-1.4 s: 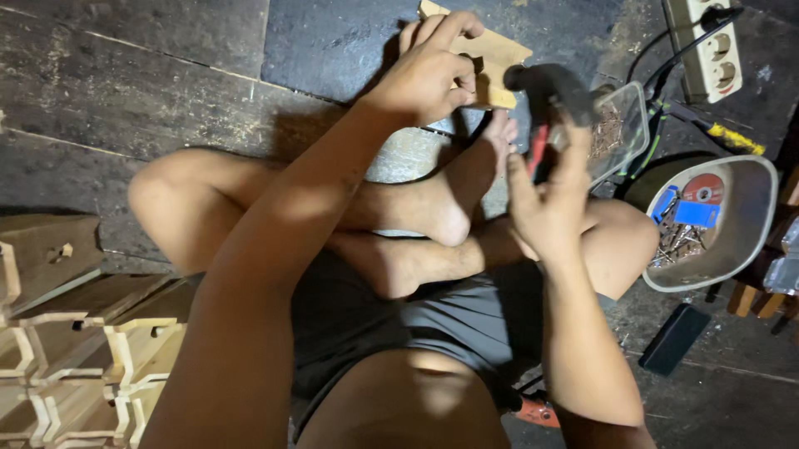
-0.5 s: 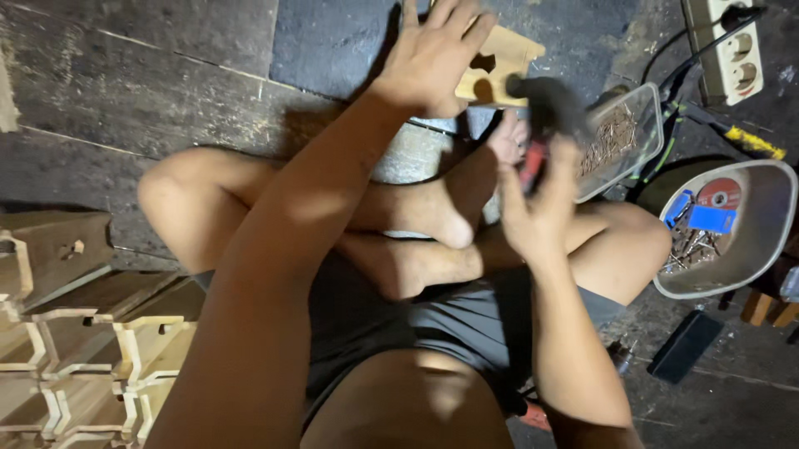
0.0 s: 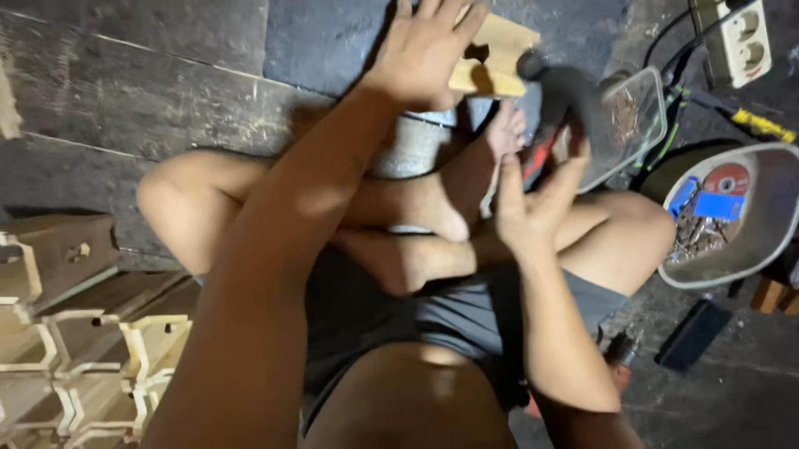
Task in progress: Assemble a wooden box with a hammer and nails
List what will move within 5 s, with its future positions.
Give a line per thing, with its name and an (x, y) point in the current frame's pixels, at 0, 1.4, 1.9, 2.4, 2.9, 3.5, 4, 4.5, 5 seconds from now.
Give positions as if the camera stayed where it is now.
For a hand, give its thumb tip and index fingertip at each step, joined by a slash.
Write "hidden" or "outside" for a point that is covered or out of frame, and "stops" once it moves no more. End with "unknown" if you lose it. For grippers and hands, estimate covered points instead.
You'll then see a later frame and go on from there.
claw hammer with red and black handle: (552, 122) (542, 127) (544, 40) (547, 27) stops
assembled wooden box: (487, 56) (489, 61) (435, 48) (469, 20) (464, 50) (470, 44) (470, 45) (472, 42) (473, 39)
left hand: (461, 96)/(483, 8) (458, 95)/(479, 12) (430, 53)/(471, 11) (464, 89)/(466, 0) (434, 107)/(443, 15) (443, 96)/(451, 8) stops
right hand: (516, 159)/(571, 123) (505, 159)/(514, 149) (538, 35)/(533, 51) unknown

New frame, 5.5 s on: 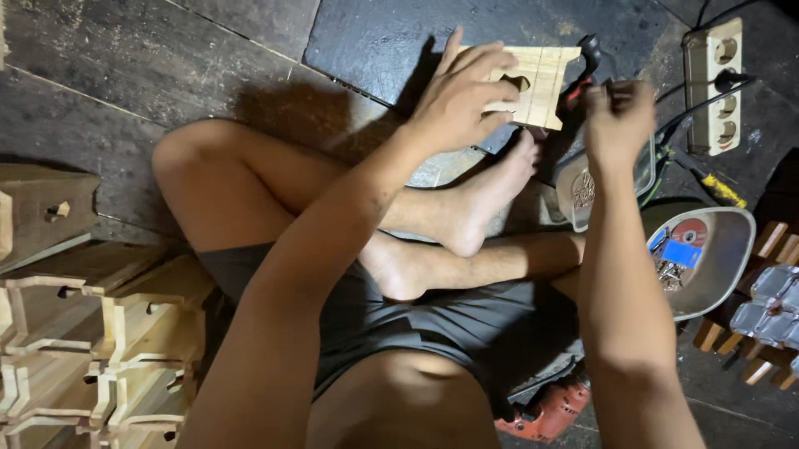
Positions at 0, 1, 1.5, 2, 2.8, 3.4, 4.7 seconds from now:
claw hammer with red and black handle: (583, 82) (578, 150) (613, 159) (553, 142) (541, 159) (544, 145) (596, 100)
assembled wooden box: (524, 85) (535, 88) (532, 84) (536, 81) (521, 90) (530, 82) (594, 262)
left hand: (509, 114)/(520, 94) (514, 115)/(507, 115) (510, 129)/(525, 40) (506, 118)/(519, 43) (511, 119)/(518, 44) (515, 110)/(522, 44) (593, 284)/(618, 156)
right hand: (597, 85)/(614, 85) (557, 192)/(581, 149) (577, 204)/(615, 176) (544, 185)/(560, 141) (543, 188)/(558, 139) (535, 187)/(551, 161) (560, 276)/(692, 184)

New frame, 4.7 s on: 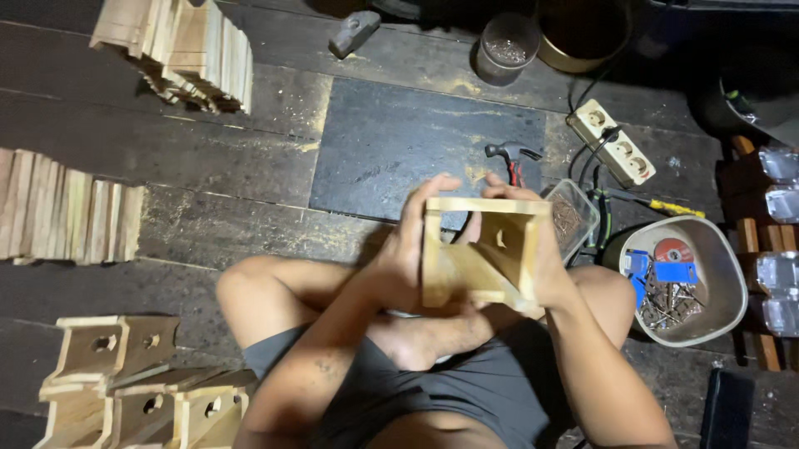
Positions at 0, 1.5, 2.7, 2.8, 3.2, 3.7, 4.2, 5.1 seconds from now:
assembled wooden box: (482, 253) (105, 316) (158, 353) stops
narrow pale wooden panel: hidden hidden hidden hidden hidden outside (380, 170) (365, 182)
left hand: (479, 264)/(438, 181) (150, 339)/(78, 279) (172, 227)/(95, 187) (165, 158)/(87, 104) (164, 35)/outside (179, 37)/outside (376, 200)/(377, 154) (39, 214)/outside
right hand: (472, 274)/(506, 188) (440, 297)/(455, 249) (459, 280)/(459, 258) (454, 283)/(454, 258) (459, 284)/(460, 268) (455, 279)/(457, 269) (454, 279)/(456, 261) (455, 280)/(460, 261)

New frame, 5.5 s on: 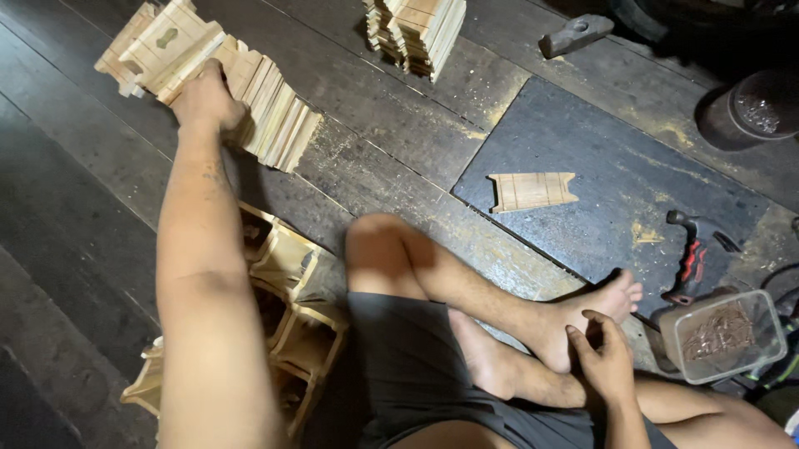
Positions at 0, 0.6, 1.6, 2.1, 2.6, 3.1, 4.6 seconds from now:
narrow pale wooden panel: (532, 191) (532, 191) (536, 168) (526, 169) stops
narrow wooden panel: hidden hidden hidden (574, 233) (561, 252) (565, 263) (585, 259)
wooden panel with keyhole cutout: (210, 77) (514, 161) (621, 185) (639, 214) (591, 225) (583, 234) (595, 225)
left hand: (235, 105)/(220, 74) (533, 180)/(532, 172) (526, 195)/(534, 152) (556, 224)/(578, 205) (551, 250)/(555, 221) (546, 245)/(538, 242) (560, 243)/(578, 232)
right hand: (571, 331)/(584, 316) (571, 333)/(581, 317) (615, 220)/(639, 164) (616, 250)/(673, 198) (580, 268)/(621, 212) (578, 270)/(609, 224) (601, 267)/(618, 261)

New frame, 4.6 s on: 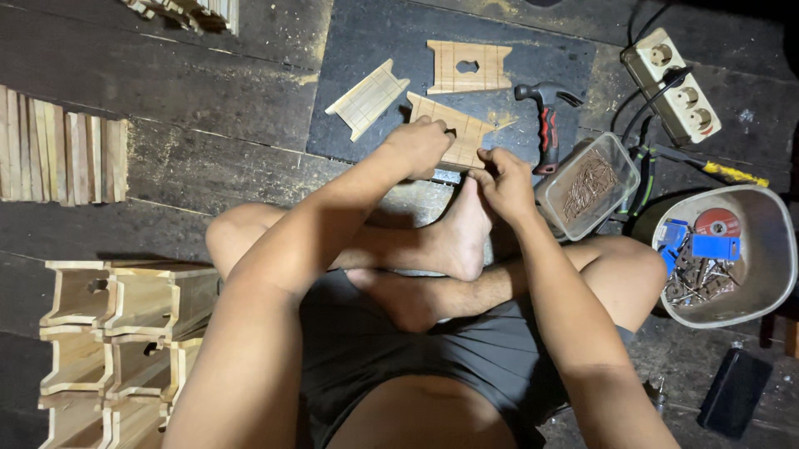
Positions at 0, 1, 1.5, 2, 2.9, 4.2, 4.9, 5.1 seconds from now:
left hand: (427, 163)/(442, 144) (438, 157)/(446, 150) (436, 160)/(444, 148) (437, 162)/(446, 149) (460, 152)/(467, 150) (436, 156)/(443, 157) stops
right hand: (470, 171)/(482, 160) (475, 174)/(488, 159) (568, 191)/(568, 185) (571, 195)/(567, 188) (592, 186)/(597, 167) (485, 159)/(485, 152) (478, 165)/(488, 136) (472, 159)/(483, 143)

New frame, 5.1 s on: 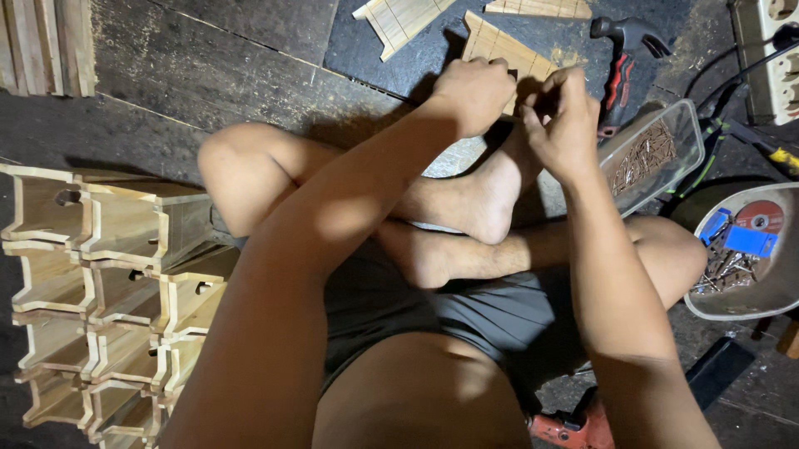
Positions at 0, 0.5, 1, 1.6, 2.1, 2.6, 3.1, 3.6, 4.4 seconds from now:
claw hammer with red and black handle: (619, 72) (619, 72) (614, 59) (576, 151) (581, 153) (548, 147) (547, 154) (541, 154) (558, 159)
right hand: (531, 107)/(553, 89) (527, 109)/(548, 96) (609, 74)/(635, 54) (549, 178)/(586, 138) (551, 176)/(595, 145) (533, 179)/(561, 149) (547, 178)/(563, 168) (545, 179)/(560, 167) (529, 170)/(559, 145)

